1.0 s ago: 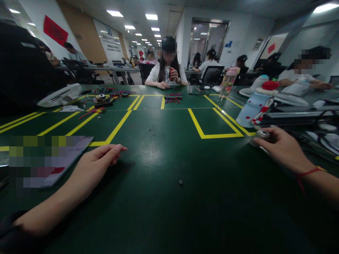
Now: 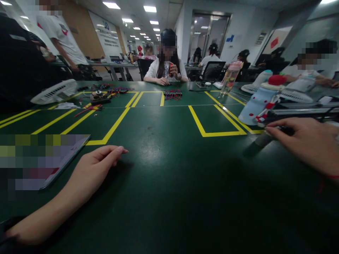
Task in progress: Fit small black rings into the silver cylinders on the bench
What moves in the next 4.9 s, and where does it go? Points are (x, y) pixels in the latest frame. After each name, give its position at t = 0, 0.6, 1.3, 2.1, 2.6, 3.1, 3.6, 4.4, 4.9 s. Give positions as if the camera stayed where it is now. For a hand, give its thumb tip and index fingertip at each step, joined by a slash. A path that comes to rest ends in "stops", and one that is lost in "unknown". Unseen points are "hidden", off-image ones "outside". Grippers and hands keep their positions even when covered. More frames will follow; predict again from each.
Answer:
silver cylinder: (264, 138) (264, 138) (265, 138) (221, 154) (190, 174) (193, 177) (198, 175) (247, 150) (270, 138)
small black ring: hidden hidden hidden hidden (190, 169) (186, 176) (183, 183) (181, 183) hidden
left hand: (124, 149)/(125, 152) (124, 151)/(126, 154) (124, 150)/(126, 154) (128, 152)/(128, 155) (149, 159)/(151, 157) (194, 173)/(197, 172) (183, 185)/(186, 183) (122, 148)/(126, 149) unknown
right hand: (266, 128)/(268, 127) (272, 131)/(275, 130) (271, 131)/(276, 133) (226, 157)/(228, 144) (194, 186)/(192, 168) (191, 194)/(187, 168) (197, 189)/(192, 170) unknown

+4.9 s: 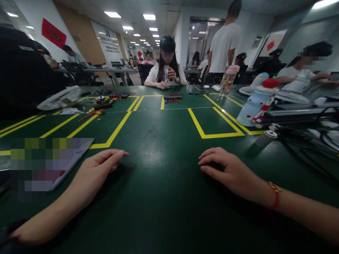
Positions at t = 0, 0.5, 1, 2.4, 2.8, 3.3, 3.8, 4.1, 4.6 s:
silver cylinder: (266, 138) (266, 138) (264, 138) (196, 176) (196, 177) (197, 175) (206, 164) (258, 135) (264, 137)
small black ring: hidden hidden hidden (196, 171) (190, 172) (183, 174) (181, 183) stops
right hand: (205, 169)/(201, 166) (271, 133)/(273, 132) (271, 130)/(276, 132) (199, 190)/(194, 163) (196, 190)/(192, 168) (197, 190)/(190, 167) (208, 171)/(206, 152) (252, 136)/(260, 129) (201, 179)/(194, 164)

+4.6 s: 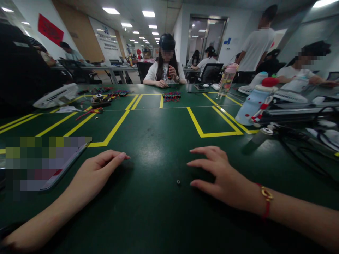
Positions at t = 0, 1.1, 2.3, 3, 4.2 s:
silver cylinder: (262, 135) (261, 136) (259, 137) (209, 162) (192, 176)
small black ring: (179, 182) hidden hidden hidden (185, 169)
left hand: (126, 155)/(127, 158) (127, 159)/(128, 162) (128, 159)/(130, 163) (129, 159)/(130, 163) (184, 170)/(186, 170)
right hand: (199, 178)/(192, 163) (268, 130)/(271, 130) (266, 132)/(270, 129) (219, 165)/(218, 153) (191, 187)/(188, 164)

